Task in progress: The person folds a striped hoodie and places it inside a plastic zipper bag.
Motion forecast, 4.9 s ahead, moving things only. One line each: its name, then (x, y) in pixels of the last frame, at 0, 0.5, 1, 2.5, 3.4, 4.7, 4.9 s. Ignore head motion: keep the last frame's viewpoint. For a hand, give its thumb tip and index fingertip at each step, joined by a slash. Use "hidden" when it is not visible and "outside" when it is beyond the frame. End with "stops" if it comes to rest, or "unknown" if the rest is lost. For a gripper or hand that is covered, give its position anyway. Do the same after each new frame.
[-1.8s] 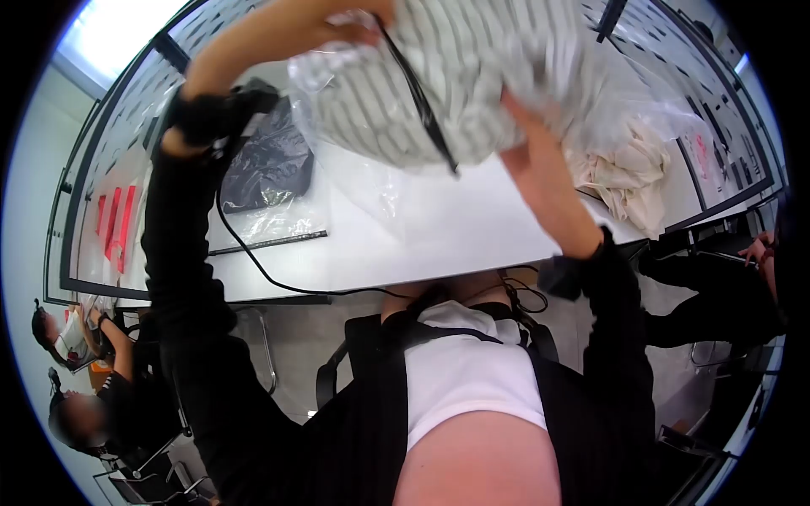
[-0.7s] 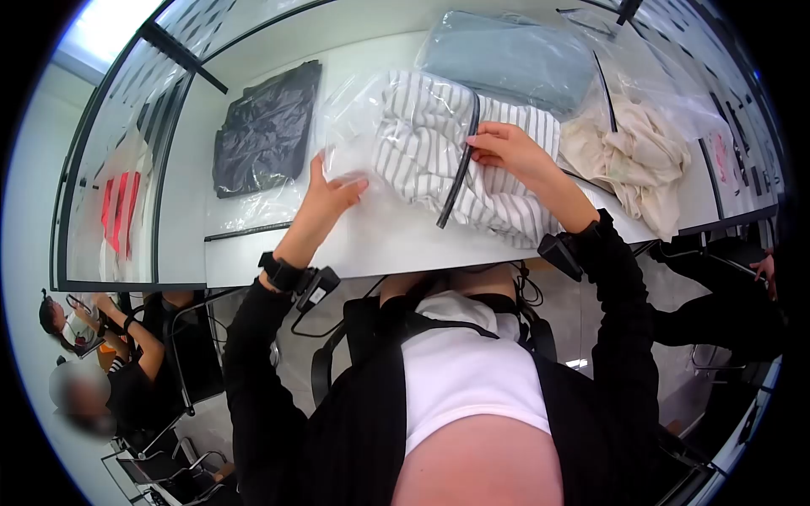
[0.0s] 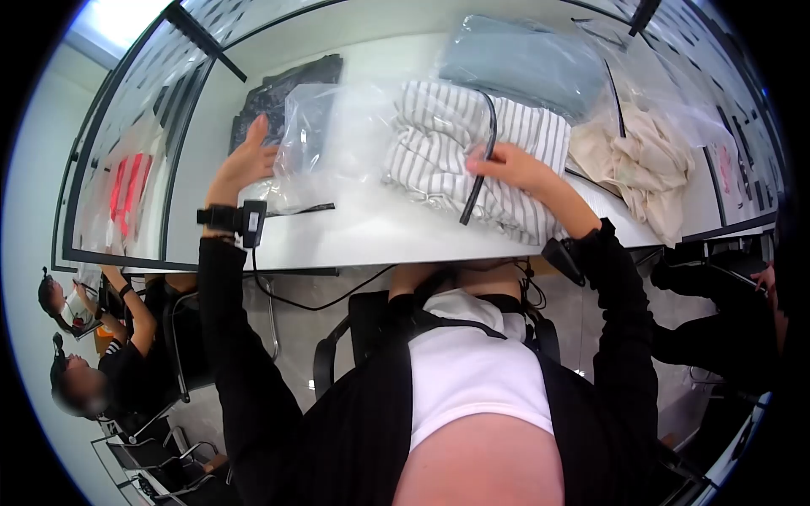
white striped hoodie: (476, 157) (476, 157) (476, 157) (472, 159) (461, 148) (481, 161) (481, 161)
clear plastic bag with black zipper: (383, 149) (376, 141) (381, 126) (379, 138) (371, 128) (398, 140) (397, 139)
left hand: (262, 124)/(269, 121) (285, 83)/(289, 84) (390, 154)/(395, 135) (465, 200)/(460, 200) (465, 195)/(461, 193) (461, 206)/(460, 199) (462, 192)/(464, 151)
right hand: (472, 168)/(469, 168) (475, 196)/(474, 189) (490, 173)/(457, 154) (441, 192)/(404, 180) (386, 171)/(388, 164) (546, 156)/(546, 139) (566, 154)/(567, 149)

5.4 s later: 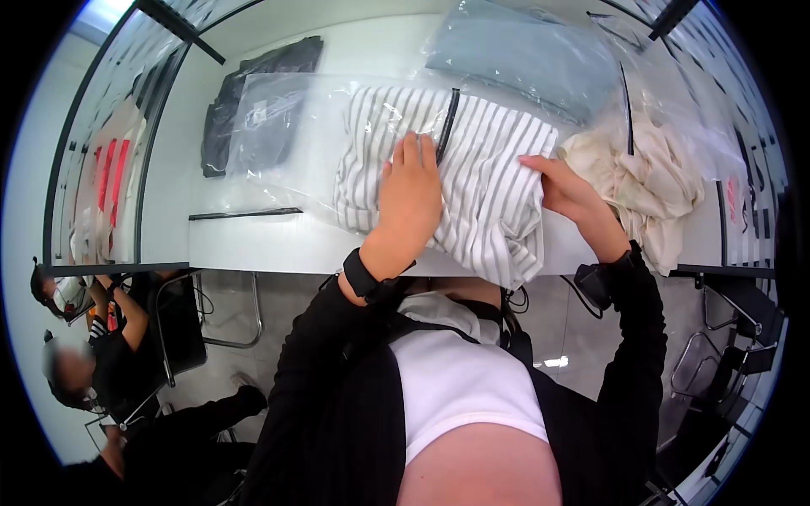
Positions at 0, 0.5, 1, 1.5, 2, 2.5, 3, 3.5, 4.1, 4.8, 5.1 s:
white striped hoodie: (445, 175) (425, 172) (390, 152) (384, 124) (351, 125) (348, 125) (336, 144) outside (380, 107) (361, 97) (354, 100)
clear plastic bag with black zipper: (342, 152) (327, 143) (333, 130) (357, 110) (335, 126) (306, 118) (307, 133) (401, 6) (381, 118) (361, 109) (355, 113)
left hand: (426, 177)/(424, 138) (408, 170)/(411, 132) (421, 189)/(442, 135) (359, 211)/(330, 174) (374, 245)/(367, 218) (335, 199)/(324, 138) (419, 128)/(425, 117) (279, 118)/(255, 55) (384, 205)/(378, 148) (381, 218)/(402, 165) (377, 219)/(357, 162)
right hand: (524, 158)/(511, 156) (490, 178)/(475, 162) (460, 174)/(436, 163) (436, 140)/(426, 129) (383, 139)/(384, 122) (372, 154)/(375, 131) (377, 153)/(380, 113) (429, 43)/outside (418, 178)/(403, 132) (326, 154)/(310, 115) (338, 148)/(319, 118)

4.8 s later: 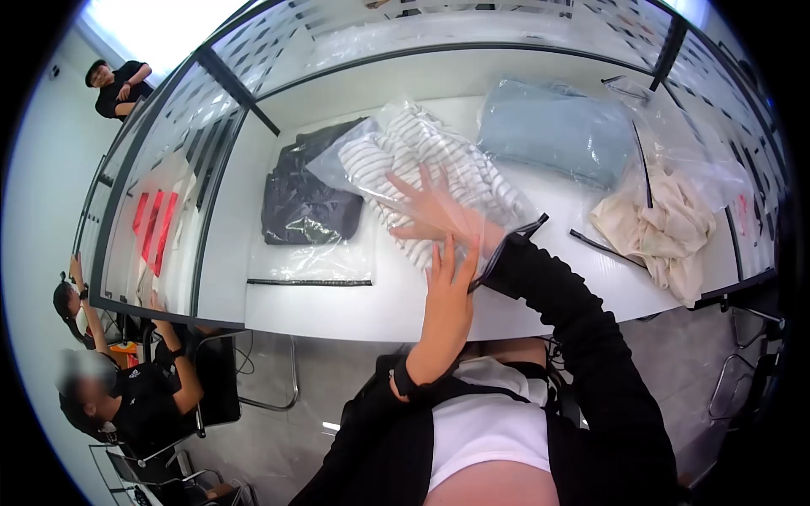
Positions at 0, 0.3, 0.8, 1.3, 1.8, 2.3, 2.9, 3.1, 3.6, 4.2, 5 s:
white striped hoodie: (430, 181) (426, 184) (429, 187) (422, 190) (430, 202) (432, 196) (436, 206) (431, 213) stops
clear plastic bag with black zipper: (433, 192) (430, 197) (432, 199) (427, 203) (436, 216) (434, 207) (430, 215) (427, 220) (427, 220) (427, 220) (428, 229)
left hand: (456, 289)/(476, 243) (455, 290)/(441, 241) (353, 168)/(326, 154) (342, 154)/(330, 136) (349, 146)/(352, 155) (353, 143)/(361, 148) (366, 156)/(363, 145) (348, 143)/(329, 124) (417, 181)/(408, 145) (368, 210)/(364, 180) (496, 297)/(507, 274)
right hand: (395, 232)/(381, 195) (408, 227)/(391, 198) (521, 157)/(525, 166) (498, 213)/(520, 220) (524, 183)/(526, 192) (449, 129)/(455, 141) (480, 140)/(490, 146) (466, 119)/(473, 115) unknown

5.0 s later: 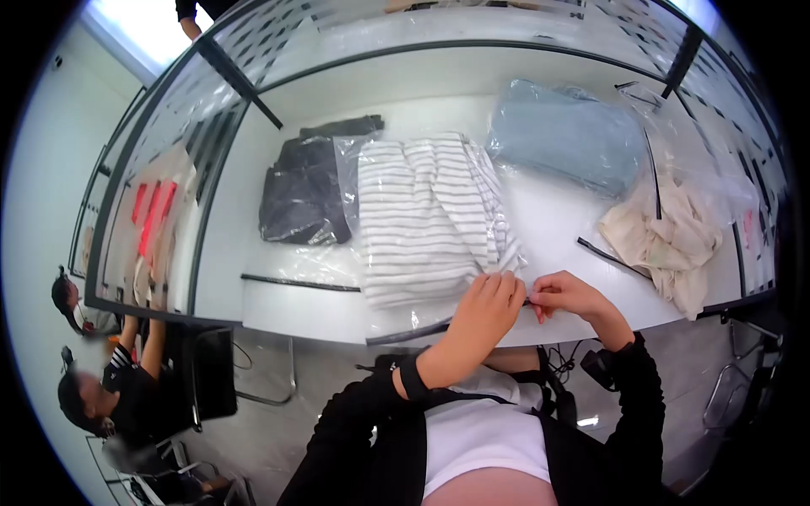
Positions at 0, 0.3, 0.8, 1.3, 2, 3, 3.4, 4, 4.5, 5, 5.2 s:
clear plastic bag with black zipper: (434, 233) (447, 240) (454, 245) (446, 258) (448, 243) (451, 227) (455, 225) (456, 235) (448, 240) (455, 244) (455, 243)
left hand: (502, 306)/(514, 283) (524, 305)/(545, 273) (446, 337)/(454, 309) (394, 353)/(392, 341) (382, 333)/(380, 331) (515, 250)/(517, 243) (520, 250)/(520, 249) (492, 309)/(498, 295) (524, 310)/(517, 282) (522, 291)/(526, 280) (524, 285)/(524, 280)
right hand: (532, 297)/(534, 307) (543, 274)/(541, 285) (566, 251)/(566, 259) (479, 333)/(482, 325) (550, 281)/(549, 275) (534, 244)/(535, 234) (541, 246)/(540, 239) (557, 268)/(559, 265) (551, 280)/(553, 275) stops

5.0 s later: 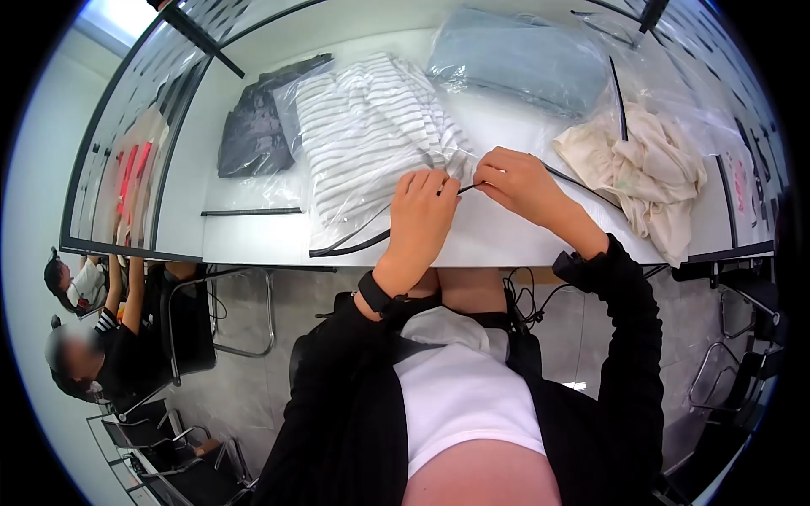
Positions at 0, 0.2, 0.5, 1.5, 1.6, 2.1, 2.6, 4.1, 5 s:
left hand: (456, 202)/(456, 186) (457, 193)/(453, 186) (455, 190)/(452, 185) (449, 191)/(449, 192) (448, 190)/(447, 191) (435, 196)/(432, 191) (426, 196)/(425, 191) (398, 203)/(395, 199) (378, 213)/(376, 208)
right hand: (484, 189)/(486, 182) (484, 186)/(485, 179) (478, 188)/(482, 178) (474, 189)/(476, 181) (471, 188)/(473, 183) (463, 191)/(463, 184) (453, 192)/(452, 183) (433, 194)/(437, 187) (414, 198)/(419, 195)

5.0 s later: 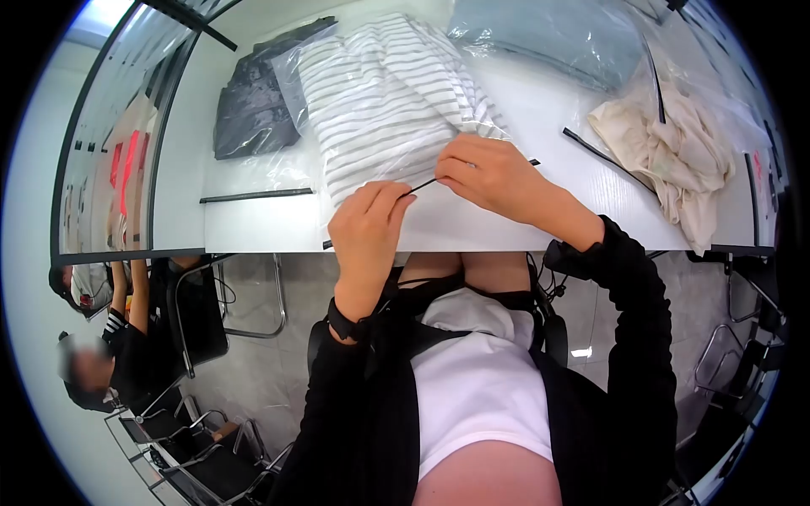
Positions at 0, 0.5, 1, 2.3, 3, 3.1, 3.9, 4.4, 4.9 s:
left hand: (406, 195)/(404, 190) (392, 209)/(388, 204) (374, 219)/(367, 211) (375, 172)/(358, 107) (389, 199)/(392, 126) (373, 176)/(377, 101) (370, 141)/(378, 64) (313, 141)/(305, 145) (329, 113)/(341, 100)
right hand: (448, 178)/(455, 174) (450, 178)/(452, 173) (450, 176)/(456, 172) (445, 126)/(409, 72) (447, 149)/(413, 100) (451, 149)/(408, 94) unknown

